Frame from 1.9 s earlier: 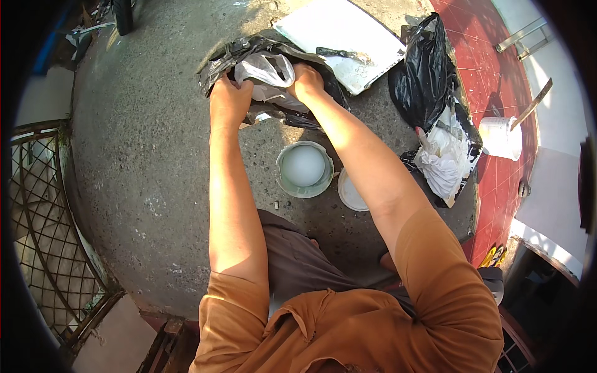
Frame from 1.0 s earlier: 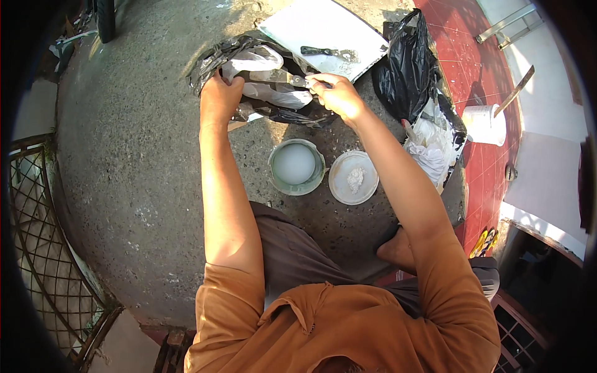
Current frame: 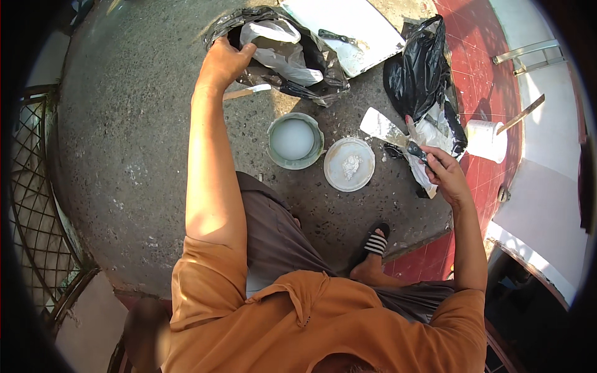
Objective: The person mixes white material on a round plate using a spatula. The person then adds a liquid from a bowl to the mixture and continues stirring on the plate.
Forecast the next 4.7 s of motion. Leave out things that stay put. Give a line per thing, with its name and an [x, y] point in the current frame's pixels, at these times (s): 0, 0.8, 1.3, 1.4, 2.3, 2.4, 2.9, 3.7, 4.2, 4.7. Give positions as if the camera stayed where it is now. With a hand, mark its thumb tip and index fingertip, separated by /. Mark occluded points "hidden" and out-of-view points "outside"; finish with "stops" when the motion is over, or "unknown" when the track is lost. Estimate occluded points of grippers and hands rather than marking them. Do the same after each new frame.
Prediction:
metal spatula with dark handle: [403, 142] [376, 171] [375, 172] [373, 176] [380, 186] [377, 185] [379, 181] [372, 179] [378, 178] [379, 182]
left hand: [252, 46]/[229, 46] [272, 35]/[255, 34] [296, 42]/[268, 34] [302, 43]/[274, 32] [315, 195]/[310, 188] [310, 193]/[311, 180] [316, 198]/[307, 189] [357, 254]/[361, 222] [345, 203]/[336, 208] [305, 160]/[296, 158]
right hand: [428, 156]/[419, 149] [393, 180]/[391, 175] [385, 185]/[385, 176] [382, 186]/[382, 177] [393, 196]/[392, 191] [390, 196]/[388, 191] [391, 192]/[390, 187] [386, 189]/[383, 185] [389, 189]/[388, 184] [393, 192]/[391, 187]

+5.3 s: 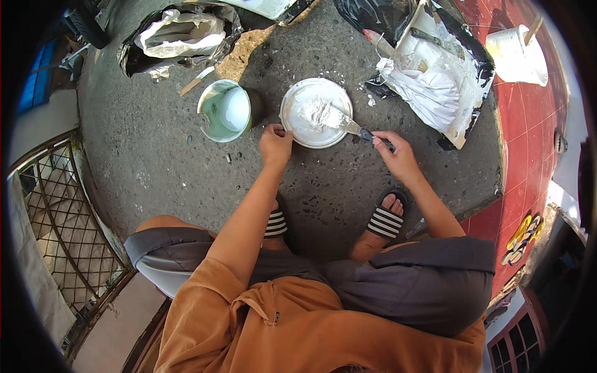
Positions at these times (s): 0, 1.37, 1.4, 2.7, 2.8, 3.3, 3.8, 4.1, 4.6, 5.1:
metal spatula with dark handle: [356, 129] [345, 129] [348, 127] [346, 120] [355, 121] [358, 127] [364, 126] [365, 126] [354, 124] [342, 121]
left hand: [290, 132]/[280, 130] [289, 132]/[282, 129] [289, 132]/[282, 128] [287, 133]/[279, 118] [288, 133]/[280, 118] [287, 132]/[276, 116] stops
right hand: [376, 140]/[374, 135] [368, 160]/[362, 145] [370, 159]/[365, 144] [370, 142]/[370, 131] [373, 139]/[374, 129] [379, 136]/[379, 131] [385, 134]/[385, 129] [385, 134]/[384, 129] [371, 135]/[371, 130] [363, 144]/[359, 128]

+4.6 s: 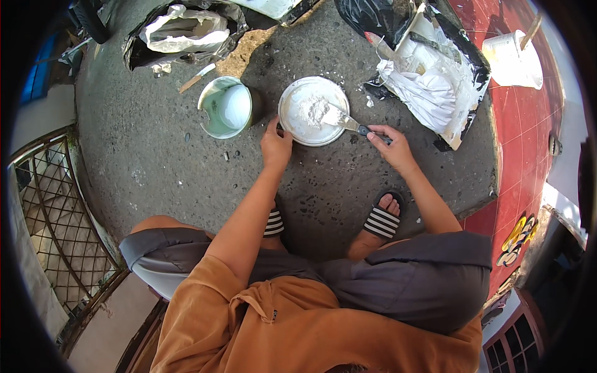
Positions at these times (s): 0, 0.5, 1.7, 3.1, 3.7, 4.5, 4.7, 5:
metal spatula with dark handle: [354, 125] [344, 121] [344, 118] [355, 124] [343, 126] [345, 125] [352, 126] [355, 124]
right hand: [371, 136]/[371, 132] [364, 144]/[360, 129] [368, 144]/[360, 130] [372, 135]/[372, 129] [364, 154]/[359, 141] [366, 150]/[364, 140] [372, 144]/[372, 134] [372, 141]/[372, 133]

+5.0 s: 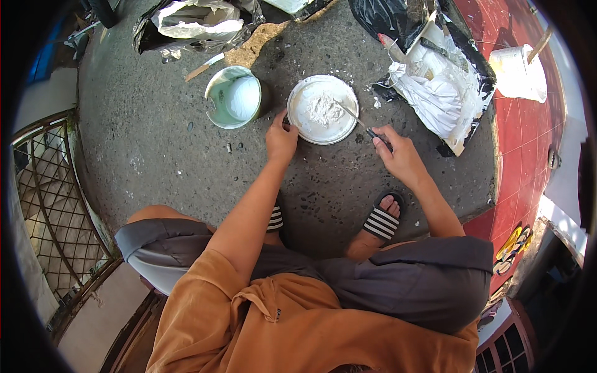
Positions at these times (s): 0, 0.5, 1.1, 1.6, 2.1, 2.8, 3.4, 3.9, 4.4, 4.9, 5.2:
metal spatula with dark handle: [360, 123] [358, 128] [349, 142] [344, 135] [343, 126] [344, 132] [331, 116] [346, 129] [339, 126] [335, 115] [339, 118]
right hand: [376, 141]/[377, 133] [375, 143]/[372, 139] [366, 155]/[360, 155] [360, 146]/[355, 146] [363, 154]/[362, 140] [365, 159]/[361, 146] [352, 139]/[348, 127] [369, 154]/[364, 141] [356, 150]/[355, 139] [356, 136]/[353, 126] [360, 140]/[355, 129]

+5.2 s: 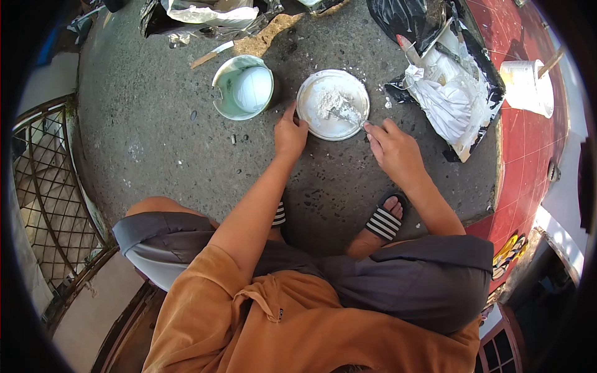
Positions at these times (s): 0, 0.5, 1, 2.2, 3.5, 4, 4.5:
metal spatula with dark handle: [353, 116] [346, 110] [354, 117] [370, 124] [361, 117] stops
right hand: [372, 140]/[368, 128] [367, 133]/[364, 121] [372, 138]/[368, 128] [392, 148]/[388, 136] [383, 134]/[379, 125] [387, 132]/[384, 124] [380, 133]/[379, 120]

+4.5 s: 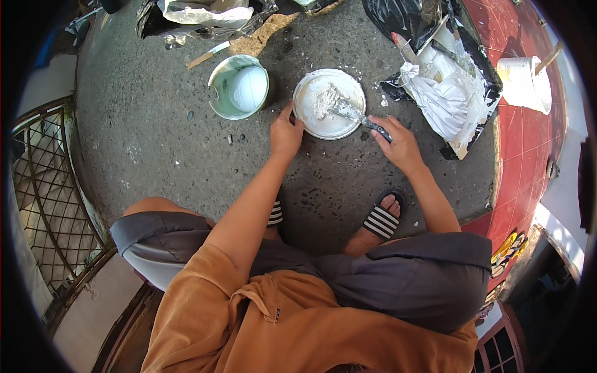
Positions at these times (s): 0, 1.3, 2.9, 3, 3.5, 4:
metal spatula with dark handle: [358, 117] [342, 113] [347, 121] [351, 122] [351, 120] [336, 97]
right hand: [375, 131]/[373, 118] [368, 144]/[356, 128] [371, 147]/[363, 133] [374, 148]/[367, 134] [377, 144]/[368, 131] [355, 115]/[350, 106]

